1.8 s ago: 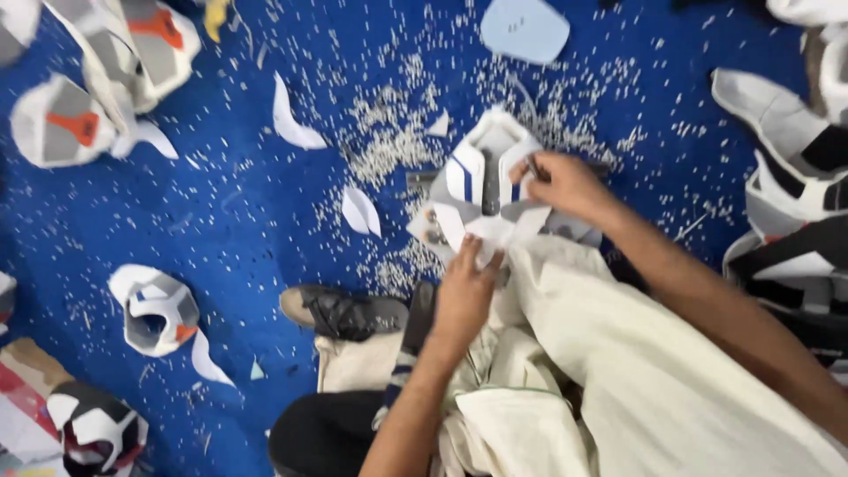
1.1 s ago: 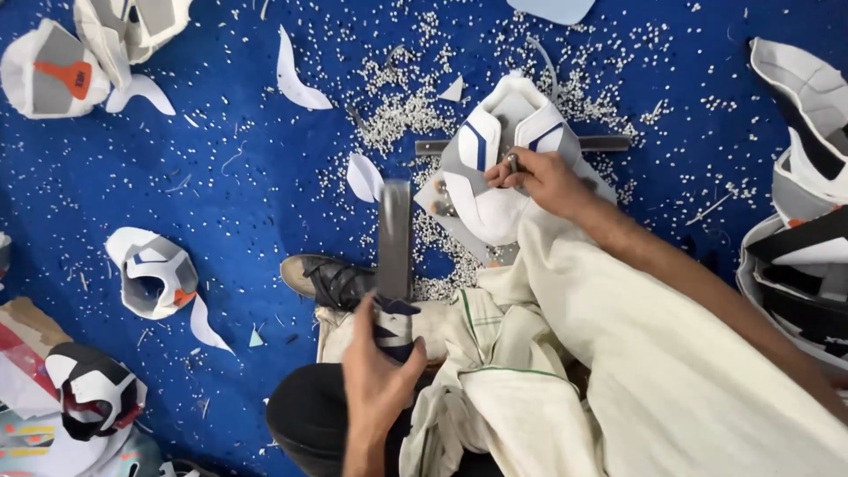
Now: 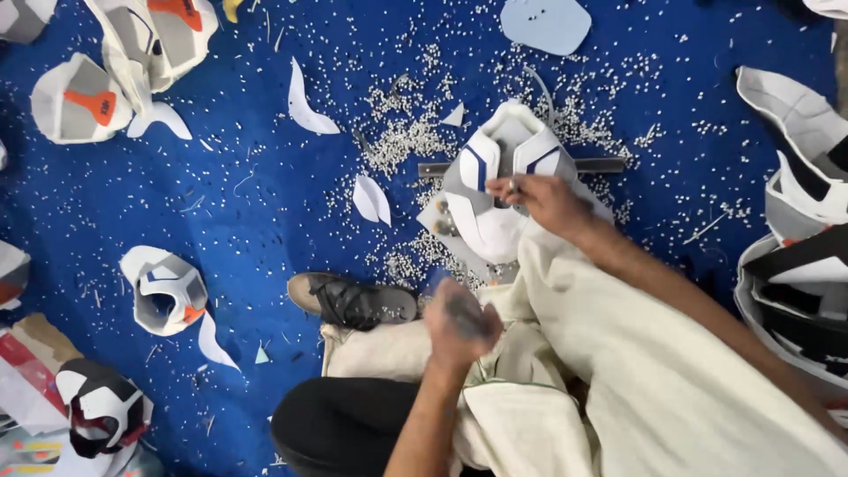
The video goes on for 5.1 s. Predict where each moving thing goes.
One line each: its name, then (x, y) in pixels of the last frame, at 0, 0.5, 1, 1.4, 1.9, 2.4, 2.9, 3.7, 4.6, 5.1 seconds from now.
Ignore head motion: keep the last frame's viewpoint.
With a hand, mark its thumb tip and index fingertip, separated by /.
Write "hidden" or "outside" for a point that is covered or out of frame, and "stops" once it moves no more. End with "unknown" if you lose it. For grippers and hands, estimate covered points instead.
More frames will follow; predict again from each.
flat metal bar with wrapped handle: (460, 307) (473, 269) (390, 357) (416, 318) (485, 242) (408, 390) (420, 300) (407, 383) (328, 426) (387, 265)
thin metal hole punch: (513, 187) (509, 187) (521, 153) (517, 170) (540, 161) (520, 161) (522, 143) (521, 143) (479, 178) (490, 164)
left hand: (494, 306)/(463, 291) (489, 289)/(463, 278) (486, 323)/(442, 298) (486, 330)/(446, 315) (497, 293)/(471, 281) (478, 314)/(463, 305) (494, 303)/(444, 278) (489, 300)/(453, 282) (462, 344)/(419, 335) (451, 307)/(422, 300)
right hand: (513, 191)/(500, 190) (514, 187)/(507, 189) (511, 165)/(506, 167) (511, 182)/(507, 179) (523, 157)/(518, 162) (513, 169)/(504, 160) (516, 147)/(509, 153) (509, 148)/(502, 141) (482, 192)/(475, 194) (479, 176)/(476, 179)

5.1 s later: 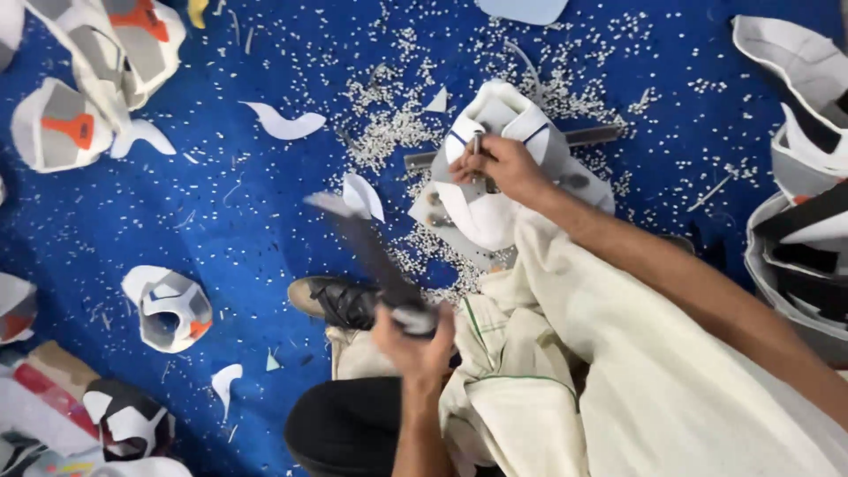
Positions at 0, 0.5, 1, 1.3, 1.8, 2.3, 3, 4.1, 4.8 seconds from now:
black and white shoe upper: (799, 77) (799, 77) (799, 77) (799, 77) (799, 77) (799, 77) (799, 77) (456, 178) (494, 172)
flat metal bar with wrapped handle: (378, 265) (443, 234) (450, 238) (448, 236) (447, 242) (382, 392) (436, 331) stops
thin metal hole punch: (477, 146) (481, 141) (481, 140) (472, 158) (471, 149) (467, 120) (673, 115) hidden hidden
left hand: (448, 302)/(418, 297) (470, 283)/(444, 277) (476, 280)/(448, 274) (469, 269)/(443, 265) (466, 267)/(438, 263) (460, 289)/(421, 278) (427, 226)/(398, 210) (409, 210)/(404, 196) (480, 253)/(489, 216)
right hand: (467, 160)/(464, 164) (474, 158)/(469, 162) (472, 153)/(468, 156) (470, 154)/(462, 153) (471, 145)/(461, 142) (462, 127)/(459, 125) (655, 122)/(641, 106) (516, 195)/(530, 142) (559, 216)/(522, 185)

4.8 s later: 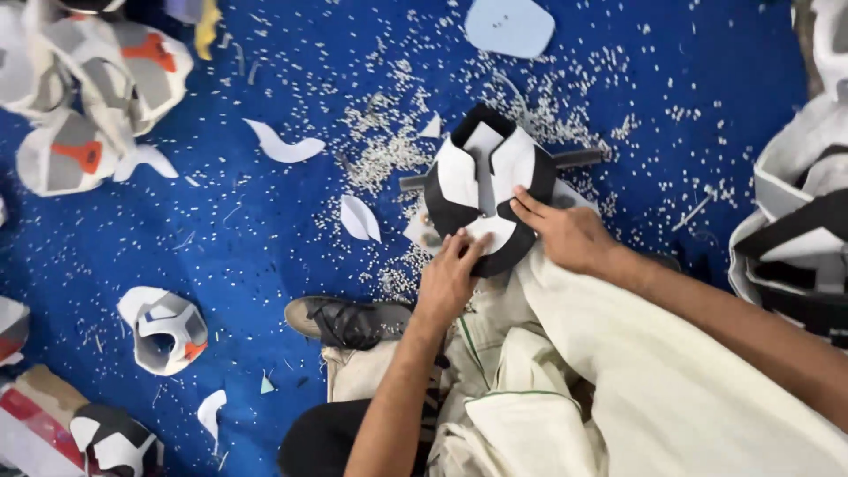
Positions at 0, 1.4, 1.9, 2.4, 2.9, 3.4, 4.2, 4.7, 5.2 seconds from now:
flat metal bar with wrapped handle: (432, 397) (310, 404) (442, 269) (457, 324) (455, 301) (460, 289) (457, 235) (449, 249) (403, 295)
thin metal hole punch: hidden (494, 191) (510, 163) (494, 195) (495, 184) (497, 167) (504, 128) (519, 121) (465, 185)
left hand: (475, 266)/(483, 231) (437, 389)/(377, 351) (477, 321)/(450, 316) (486, 309)/(460, 303) (487, 290)/(460, 281) (490, 278)/(464, 273) (487, 289)/(457, 283) (475, 297)/(453, 287) (456, 335)/(425, 337)
right hand: (550, 230)/(514, 201) (492, 202)/(478, 193) (504, 160)/(497, 168) (496, 198)/(489, 195) (494, 183)/(481, 179) (501, 170)/(490, 169) (502, 115)/(495, 125) (517, 118)/(513, 126) (462, 188)/(457, 192)

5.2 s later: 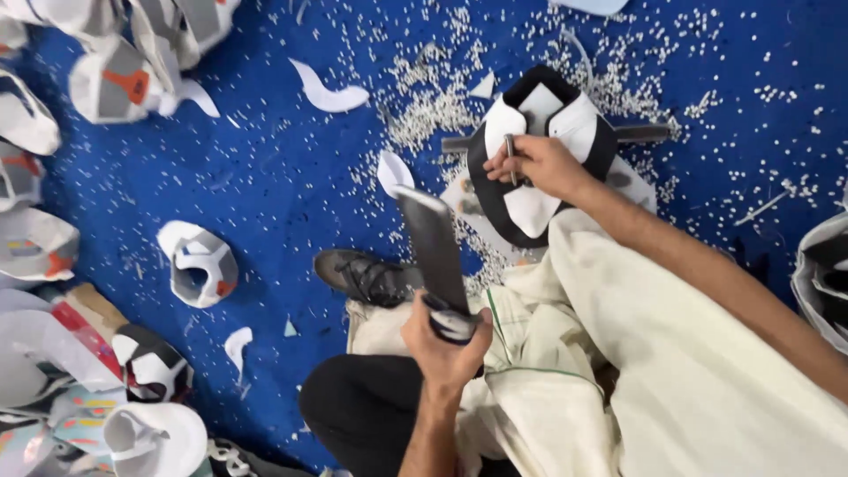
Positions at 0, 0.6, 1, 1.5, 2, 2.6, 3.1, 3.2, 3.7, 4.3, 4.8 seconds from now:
white and grey shoe upper with blue stripes: hidden hidden hidden hidden hidden hidden hidden hidden hidden outside (537, 155)
flat metal bar with wrapped handle: (435, 262) (449, 238) (462, 305) (450, 317) (470, 276) (499, 198) (489, 192) (470, 217) (464, 317) stops
thin metal hole punch: (510, 158) (521, 150) (516, 161) (518, 145) (508, 153) (508, 141) (508, 130) (538, 126) (692, 102) hidden hidden
left hand: (485, 310)/(452, 307) (495, 288)/(466, 278) (464, 286)/(461, 285) (501, 277)/(471, 272) (500, 266)/(469, 251) (504, 256)/(483, 250) (496, 250)/(473, 237) (492, 272)/(466, 257) (478, 187)/(450, 172) (456, 254)/(459, 242) (480, 155)/(483, 127)
right hand: (507, 160)/(501, 163) (515, 150)/(507, 156) (513, 166)/(498, 158) (518, 152)/(503, 151) (515, 150)/(510, 153) (510, 145)/(502, 139) (511, 130)/(507, 120) (524, 121)/(518, 113) (680, 109)/(673, 95) outside (574, 140)/(582, 75)

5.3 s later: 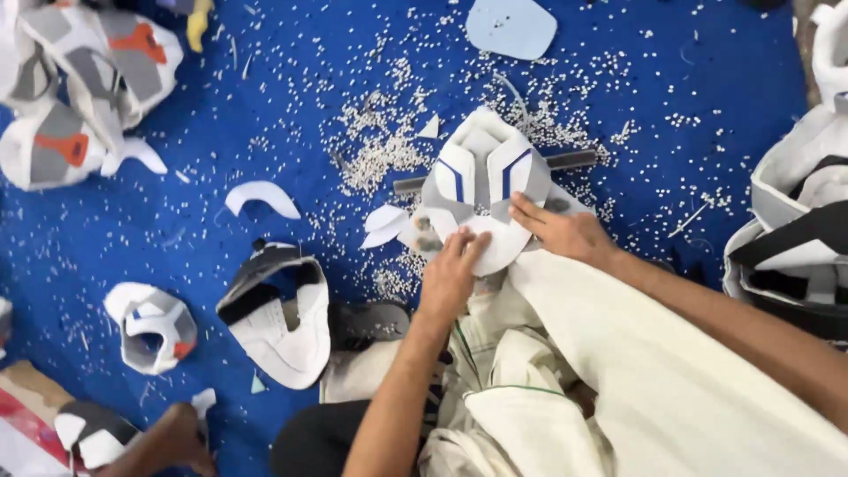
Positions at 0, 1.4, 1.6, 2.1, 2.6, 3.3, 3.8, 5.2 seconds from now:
flat metal bar with wrapped handle: (433, 397) (450, 330) (434, 333) (437, 373) (402, 298) (423, 353) (434, 345) (433, 271)
thin metal hole punch: hidden (502, 190) (493, 184) (495, 214) (501, 175) (503, 167) (504, 160) (532, 122)
left hand: (465, 271)/(484, 234) (454, 379)/(424, 341) (453, 392)/(416, 352) (490, 333)/(463, 319) (479, 341)/(442, 332) (492, 305)/(460, 294) (497, 296)/(465, 281) (468, 323)/(444, 312)
right hand: (538, 235)/(511, 208) (493, 192)/(493, 193) (493, 195)/(491, 194) (496, 219)/(478, 207) (497, 180)/(492, 184) (499, 178)/(489, 178) (502, 167)/(495, 171) (518, 126)/(510, 135)

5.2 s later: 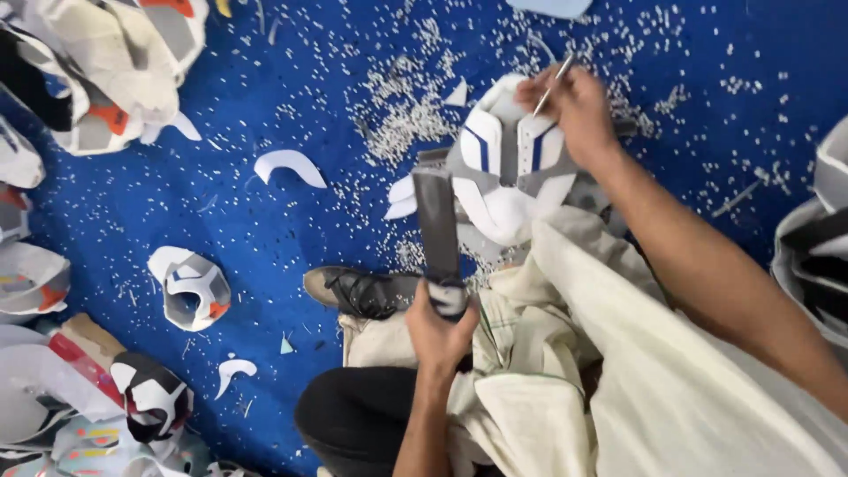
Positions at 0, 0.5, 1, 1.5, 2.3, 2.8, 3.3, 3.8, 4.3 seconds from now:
white and grey shoe upper with blue stripes: (511, 159) (509, 152) (510, 156) (508, 158) (512, 152) (508, 156) (510, 155) (508, 156) (516, 133)
flat metal bar with wrapped handle: (439, 241) (375, 440) (427, 242) (386, 403) (444, 216) (416, 223) (421, 215) (450, 264) (456, 313)
thin metal hole punch: (553, 85) (482, 155) (492, 134) (485, 160) (495, 119) (491, 109) (492, 95) (548, 89) outside
left hand: (475, 295)/(451, 283) (459, 362)/(419, 352) (473, 291)/(445, 288) (464, 312)/(431, 306) (481, 272)/(446, 265) (472, 270)/(438, 263) (474, 272)/(437, 261) (465, 332)/(436, 321) (469, 144)/(439, 136)
right hand: (537, 90)/(528, 99) (478, 163)/(472, 165) (485, 136)/(479, 141) (481, 167)/(472, 159) (486, 131)/(480, 132) (483, 110)/(478, 116) (484, 95)/(480, 101) (542, 92)/(537, 97) (847, 55)/(841, 26)

